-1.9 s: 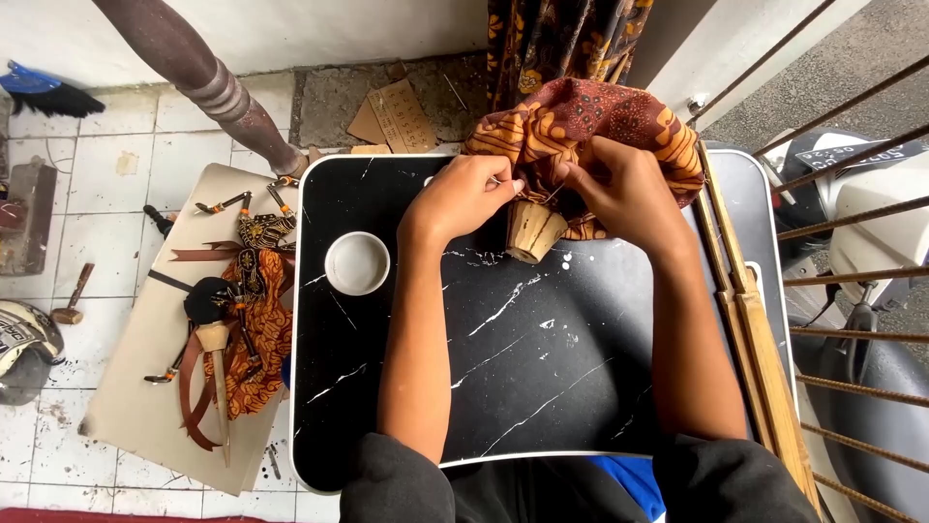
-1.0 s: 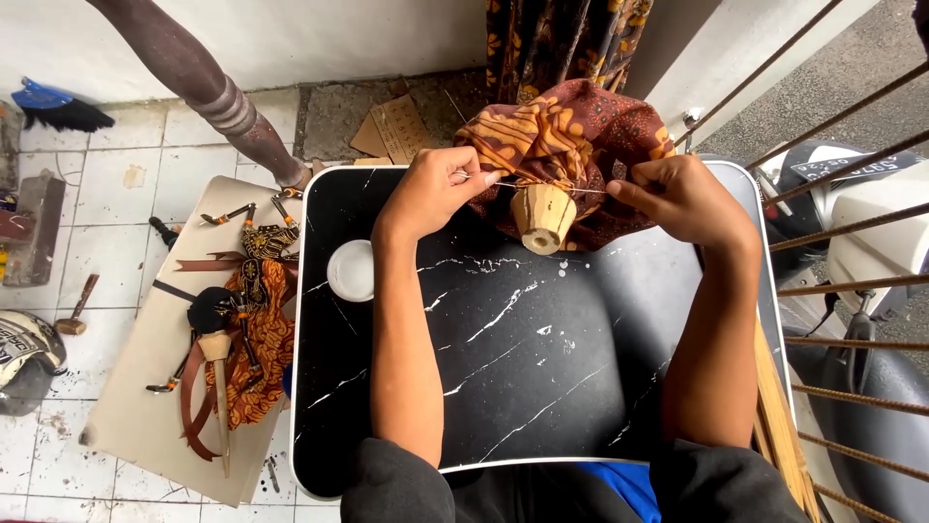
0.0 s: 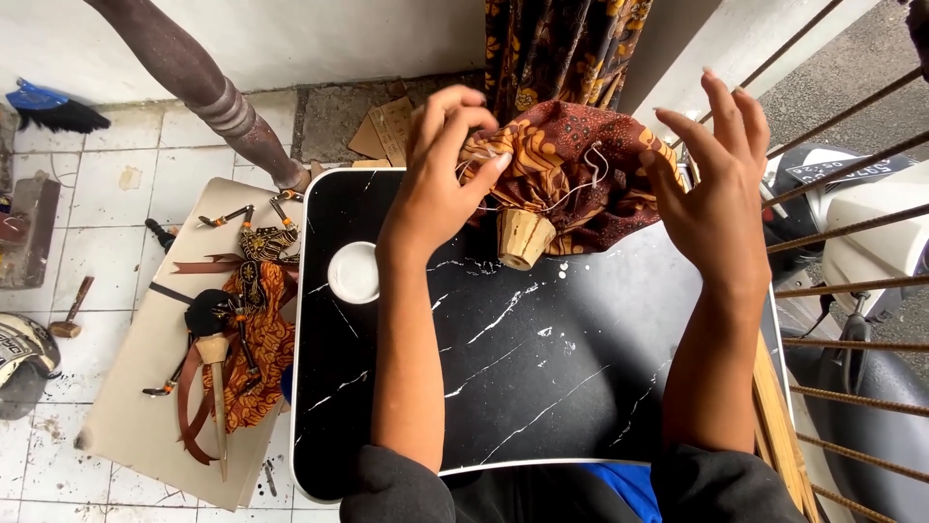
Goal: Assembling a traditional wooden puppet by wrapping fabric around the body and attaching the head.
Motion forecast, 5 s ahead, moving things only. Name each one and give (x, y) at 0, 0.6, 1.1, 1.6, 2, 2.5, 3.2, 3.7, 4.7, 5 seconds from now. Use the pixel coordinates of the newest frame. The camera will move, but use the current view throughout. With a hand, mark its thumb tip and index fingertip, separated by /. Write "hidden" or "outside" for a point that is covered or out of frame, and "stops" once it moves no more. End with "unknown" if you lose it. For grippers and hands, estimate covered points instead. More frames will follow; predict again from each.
wooden puppet body with batik skirt: (563, 177) (561, 169) (564, 166) (555, 174) (556, 168) (560, 169) (555, 179) (563, 182) (582, 168) (573, 170)
thin white string: (578, 186) (536, 208) (535, 207) (524, 212) (538, 203) (531, 203) (510, 204) (531, 211) (512, 186) (506, 178)
left hand: (505, 155)/(490, 135) (493, 196)/(510, 198) (514, 186)/(527, 178) (488, 219)/(483, 208) (520, 194)/(509, 210) (514, 159)/(496, 192) (467, 127)/(465, 165) (499, 148)/(490, 188) (562, 171)/(537, 196) (481, 115)/(473, 137)
right hand: (641, 155)/(656, 117) (566, 226)/(563, 215) (567, 226)/(567, 209) (561, 224)/(571, 225) (551, 198)/(561, 210) (553, 203)/(594, 225) (559, 226)/(601, 243) (579, 220)/(617, 243) (520, 211)/(517, 221) (524, 215)/(542, 226)

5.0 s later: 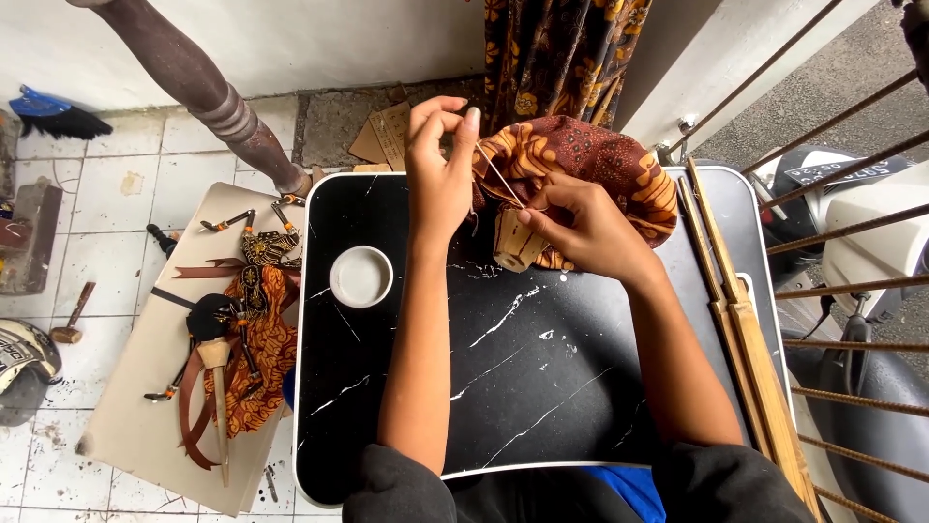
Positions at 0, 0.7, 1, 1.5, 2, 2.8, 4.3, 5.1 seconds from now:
wooden puppet body with batik skirt: (569, 171) (564, 189) (565, 184) (563, 183) (565, 177) (558, 190) (562, 188) (559, 180)
thin white string: (502, 180) (564, 176) (551, 176) (543, 176) (565, 194) (519, 178) (512, 214) (539, 220)
left hand: (477, 118)/(470, 140) (544, 189)/(557, 189) (546, 210)/(565, 210) (563, 258)/(558, 188) (557, 207)/(562, 186) (435, 128)/(448, 161) (462, 146)/(457, 172) (515, 217)/(520, 202)
right hand: (521, 217)/(539, 227) (577, 182)/(590, 218) (581, 181)/(594, 215) (587, 173)/(591, 206) (577, 197)/(584, 229) (590, 184)/(600, 216) (566, 233)/(587, 250) (565, 240)/(565, 219)

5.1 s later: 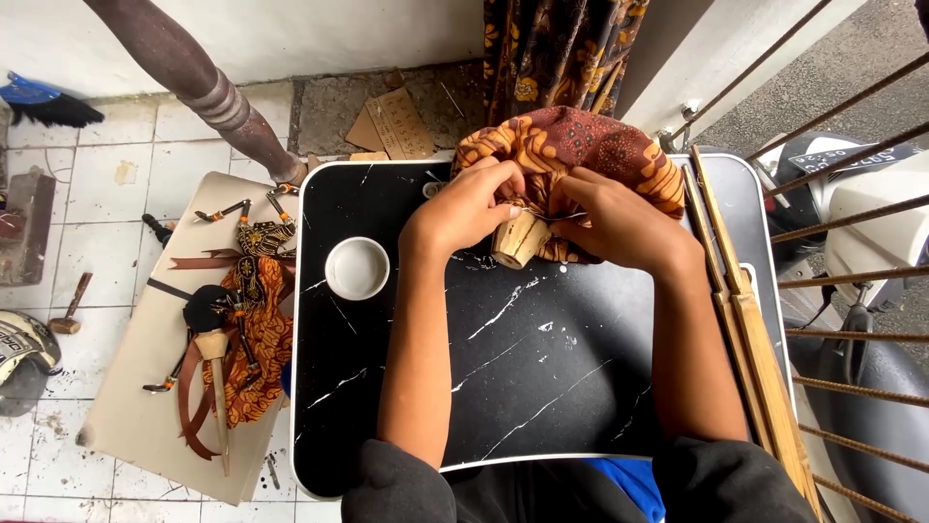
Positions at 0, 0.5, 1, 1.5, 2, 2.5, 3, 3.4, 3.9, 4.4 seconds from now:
thin white string: (537, 212) (532, 210) (529, 210) (535, 209) (535, 204) (540, 179) (514, 212) (516, 210) (535, 214) (544, 210)
left hand: (513, 209)/(517, 194) (501, 203)/(498, 222) (497, 210)/(491, 224) (502, 241)/(488, 222) (517, 189)/(506, 207) (527, 173)/(517, 187) (515, 141)/(507, 165) (501, 139)/(488, 165) (507, 210)/(494, 199) (522, 214)/(504, 226)
right hand: (564, 232)/(564, 211) (571, 218)/(562, 201) (565, 204)/(562, 204) (569, 204)/(576, 204) (561, 212)/(579, 216) (559, 175)/(570, 211) (535, 229)/(564, 251) (549, 222)/(566, 240) (560, 219)/(558, 214) (565, 209)/(582, 219)

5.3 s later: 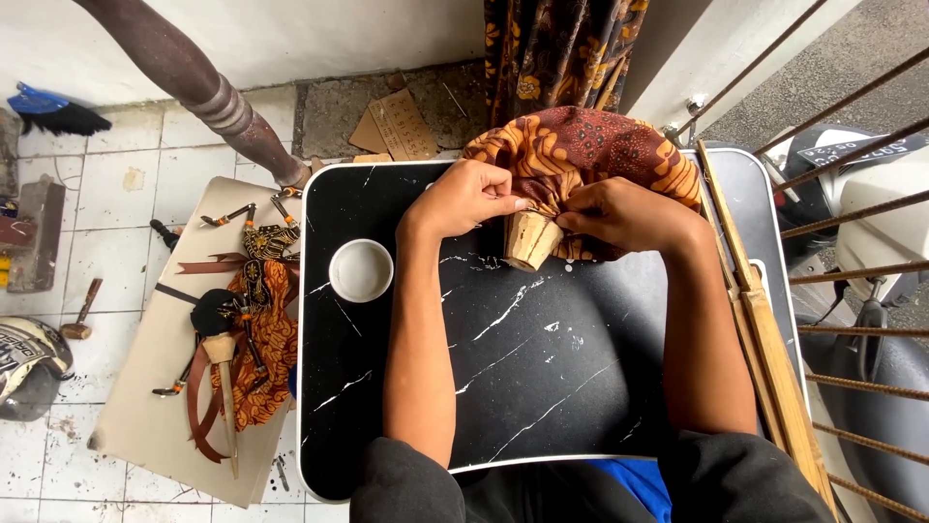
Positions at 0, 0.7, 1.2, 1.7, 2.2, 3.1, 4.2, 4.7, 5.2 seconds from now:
wooden puppet body with batik skirt: (566, 170) (562, 162) (567, 163) (568, 186) (571, 193) (567, 191) (567, 186) (565, 188) (566, 177)
thin white string: (543, 212) (556, 205) (555, 190) (563, 156) (563, 164) (549, 163) (554, 180) (552, 179) (550, 194)
left hand: (517, 210)/(496, 214) (538, 209)/(527, 213) (540, 159)/(549, 175) (536, 169)/(552, 148) (547, 180)/(544, 169) (549, 174)/(535, 156) (547, 169)/(555, 162) (544, 177)/(546, 179) (517, 189)/(515, 195)
right hand: (568, 223)/(598, 234) (564, 196)/(596, 221) (580, 152)/(575, 170) (574, 170)/(566, 160) (567, 173)/(571, 156) (554, 167)/(548, 158) (565, 169)/(567, 164) (560, 173)/(572, 169) (615, 131)/(615, 146)

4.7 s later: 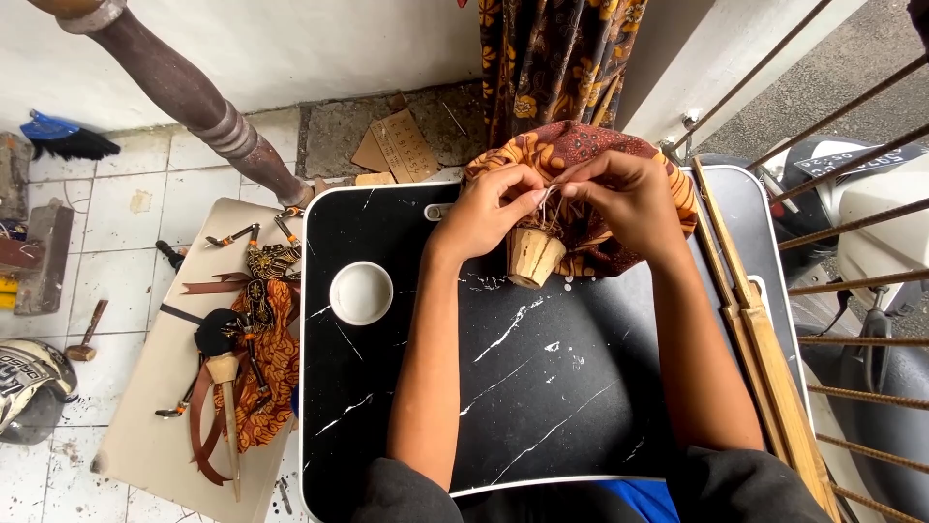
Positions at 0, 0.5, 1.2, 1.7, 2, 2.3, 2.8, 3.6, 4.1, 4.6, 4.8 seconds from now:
wooden puppet body with batik skirt: (563, 206) (564, 195) (565, 195) (563, 196) (567, 198) (567, 196) (568, 197) (556, 222) (556, 249) (557, 257) (557, 257)
thin white string: (550, 198) (548, 212) (537, 232) (537, 236) (542, 244) (540, 236) (560, 233) hidden hidden hidden hidden
left hand: (542, 196)/(544, 198) (516, 208)/(514, 213) (498, 193)/(496, 199) (497, 208)/(495, 214) (507, 222)/(505, 225) (495, 206)/(502, 202) (528, 204)/(514, 137) (493, 237)/(513, 207) (538, 239)/(535, 189) (527, 252)/(513, 208) (536, 252)/(513, 178)
right hand: (558, 192)/(569, 188) (610, 150)/(612, 165) (578, 239)/(590, 246) (585, 238)/(593, 243) (583, 246)/(591, 251) (592, 247)/(592, 251) (599, 182)/(619, 138) (598, 283)/(580, 235) (586, 323)/(565, 296) (592, 206)/(587, 179) (591, 238)/(580, 183)

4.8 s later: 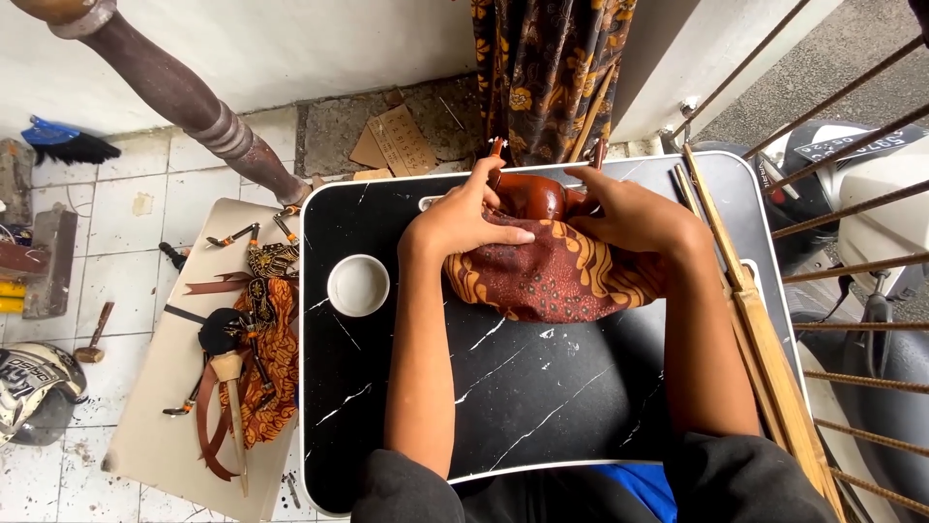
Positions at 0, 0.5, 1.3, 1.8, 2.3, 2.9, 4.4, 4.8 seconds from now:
wooden puppet body with batik skirt: (549, 247) (551, 233) (578, 206) (576, 199) (571, 191) (572, 214) (561, 227) (552, 227)
left hand: (527, 242)/(503, 170) (540, 212)/(517, 140) (532, 224)/(545, 203) (506, 207)/(519, 193) (406, 158)/(414, 137) (545, 243)/(534, 133) (538, 201)/(519, 156) (502, 160)/(504, 150)
right hand: (581, 227)/(569, 173) (567, 218)/(564, 140) (558, 164)/(599, 95) (622, 145)/(614, 94) (628, 147)/(623, 99) (556, 168)/(594, 91) (538, 190)/(584, 131) (539, 214)/(566, 144)

